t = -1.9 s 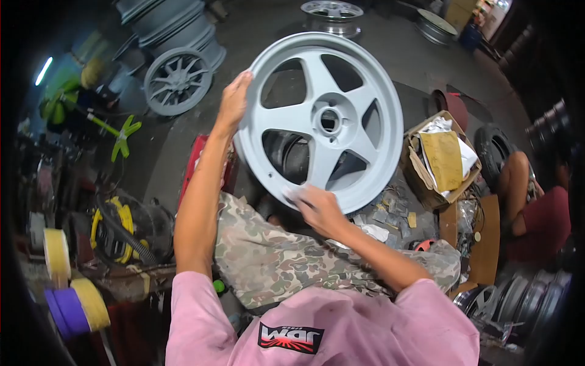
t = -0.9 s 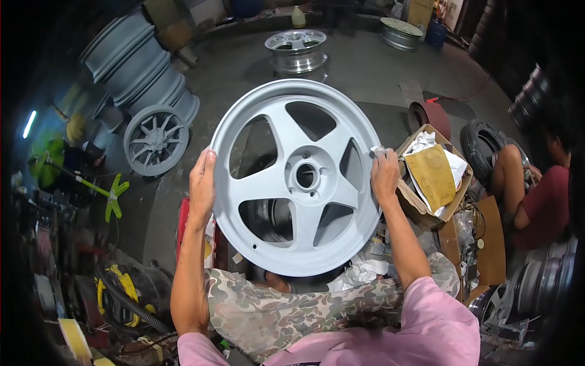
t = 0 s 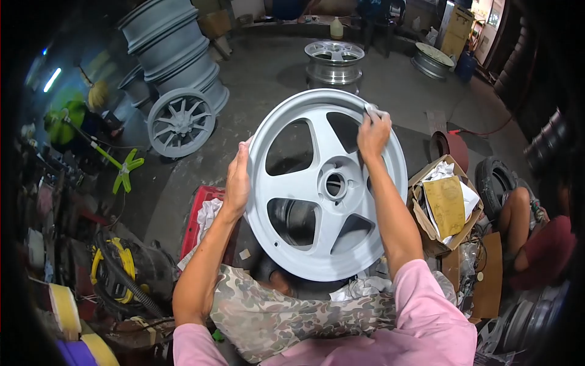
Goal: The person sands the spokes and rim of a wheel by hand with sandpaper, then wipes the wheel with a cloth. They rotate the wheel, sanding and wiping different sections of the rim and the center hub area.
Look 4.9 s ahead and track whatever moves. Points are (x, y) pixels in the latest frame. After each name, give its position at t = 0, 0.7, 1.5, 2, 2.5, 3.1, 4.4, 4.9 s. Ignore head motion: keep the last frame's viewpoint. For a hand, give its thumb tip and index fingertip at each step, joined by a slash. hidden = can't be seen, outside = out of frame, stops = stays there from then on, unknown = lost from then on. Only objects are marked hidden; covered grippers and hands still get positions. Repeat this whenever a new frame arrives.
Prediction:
light grey five-spoke wheel: (327, 184) (324, 188) (328, 186) (331, 189) (331, 189) (336, 211) (343, 222) (367, 224)
small folded piece of sandpaper: (372, 110) (296, 116) (369, 256) (392, 130) (311, 106) (319, 284) (354, 226) (423, 145)
left hand: (239, 145)/(256, 139) (227, 142)/(260, 139) (247, 150)/(252, 144) (256, 157)/(258, 150) (256, 161)/(259, 152) (289, 187)/(292, 168) (301, 188)/(328, 194) (325, 211)/(338, 206)
right hand: (366, 115)/(366, 108) (302, 105)/(296, 112) (376, 269)/(369, 261) (391, 137)/(389, 134) (325, 118)/(314, 106) (316, 291)/(322, 290) (365, 233)/(350, 224) (416, 154)/(416, 151)

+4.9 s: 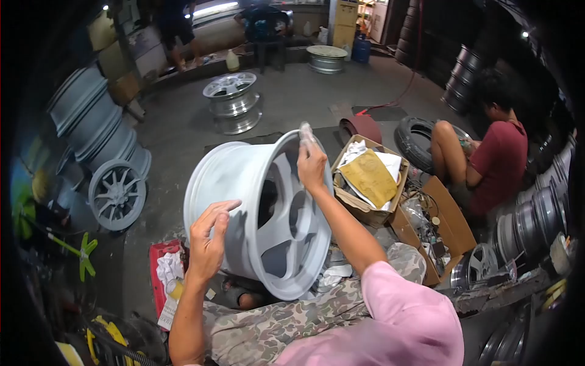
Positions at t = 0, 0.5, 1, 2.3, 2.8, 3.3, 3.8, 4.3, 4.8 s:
light grey five-spoke wheel: (263, 212) (279, 199) (262, 204) (240, 204) (240, 203) (242, 201) (244, 202) (240, 208) (257, 229)
small folded piece of sandpaper: (306, 135) (277, 150) (327, 218) (169, 222) (319, 222) (236, 119) (280, 129) (291, 292) (339, 231)
left hand: (224, 213)/(236, 207) (264, 202)/(259, 176) (186, 179)/(191, 173) (172, 174)/(182, 171) (169, 186)/(177, 182) (172, 201)/(180, 194) (173, 199)/(179, 194) (182, 202)/(182, 193) (251, 231)/(248, 208)
right hand: (303, 145)/(303, 143) (288, 167)/(279, 149) (331, 227)/(327, 217) (181, 239)/(173, 224) (321, 230)/(319, 224) (238, 127)/(237, 123) (278, 130)/(282, 131) (291, 281)/(282, 283) (349, 225)/(338, 222)

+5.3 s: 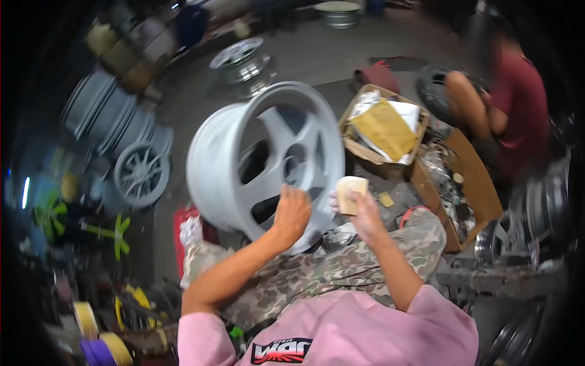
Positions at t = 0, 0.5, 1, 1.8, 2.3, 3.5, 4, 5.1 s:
light grey five-spoke wheel: (270, 167) (272, 164) (289, 172) (247, 179) (243, 163) (239, 167) stops
small folded piece of sandpaper: (351, 195) (378, 205) (370, 201) (319, 166) (278, 147) (249, 159) (262, 144) (263, 152)
left hand: (301, 209)/(300, 198) (326, 194)/(319, 171) (259, 151)/(259, 120) (204, 185)/(194, 163) (181, 158)/(178, 160) (185, 162)/(180, 162) stops
right hand: (350, 191)/(342, 185) (375, 199)/(372, 200) (366, 206)/(362, 204) (317, 166)/(318, 172) (276, 157)/(279, 145) (253, 168)/(258, 164) (257, 144)/(269, 151) (260, 153)/(265, 151)

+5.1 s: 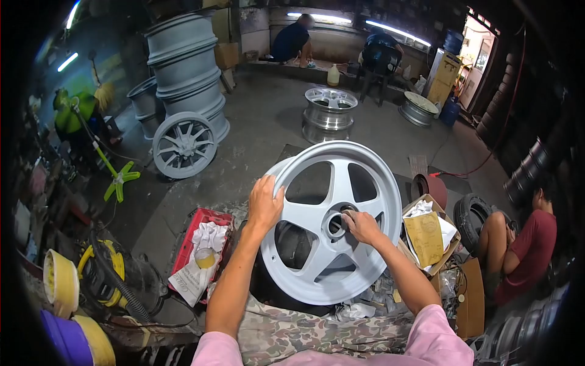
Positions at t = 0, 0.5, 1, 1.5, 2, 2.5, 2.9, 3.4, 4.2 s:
light grey five-spoke wheel: (330, 222) (330, 223) (328, 223) (328, 224) (331, 226) (334, 235) (338, 242) (337, 241) (339, 228)
small folded piece of sandpaper: (345, 216) (344, 216) (347, 217) (348, 218) (350, 219) (356, 234) (363, 247) (364, 247) (379, 241)
right hand: (344, 217)/(345, 216) (343, 218)/(345, 214) (349, 221)/(346, 215) (349, 220)/(348, 218) (347, 220)/(349, 225) (354, 233)/(354, 233) (362, 248)/(364, 246) (363, 249)/(364, 248) (376, 249)/(377, 236)

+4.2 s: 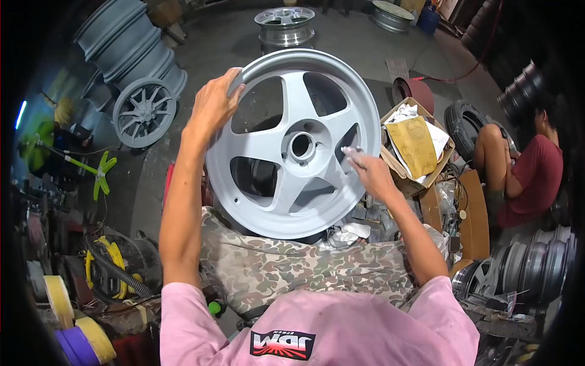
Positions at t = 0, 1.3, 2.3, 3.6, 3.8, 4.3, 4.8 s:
small folded piece of sandpaper: (350, 153) (326, 147) (290, 137) (291, 135) (301, 152) (286, 155) (303, 165)
right hand: (348, 162)/(347, 148) (338, 153)/(343, 155) (289, 147)/(291, 141) (288, 129)/(285, 143) (298, 155)/(294, 160) (288, 161)/(293, 162) (304, 168)/(309, 167)

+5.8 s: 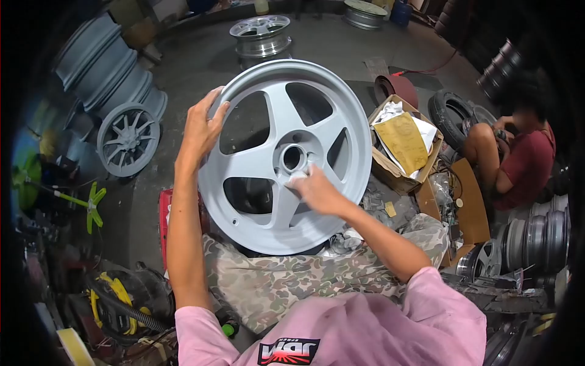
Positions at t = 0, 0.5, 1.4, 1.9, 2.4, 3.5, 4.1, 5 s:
small folded piece of sandpaper: (294, 181) (287, 155) (283, 163) (303, 184) (316, 138) (328, 116) (349, 118) (327, 114)
left hand: (228, 103)/(223, 88) (227, 102)/(222, 86) (230, 102)/(224, 86) (227, 102)/(222, 88) (231, 100)/(226, 84) (219, 99)/(222, 97) (224, 99)/(227, 95) (224, 100)/(230, 98)
right hand: (297, 187)/(303, 183) (284, 177)/(283, 164) (289, 167)/(285, 166) (307, 193)/(298, 183) (334, 158)/(322, 151) (321, 131)/(321, 128) (355, 114)/(354, 116) (333, 121)/(329, 112)

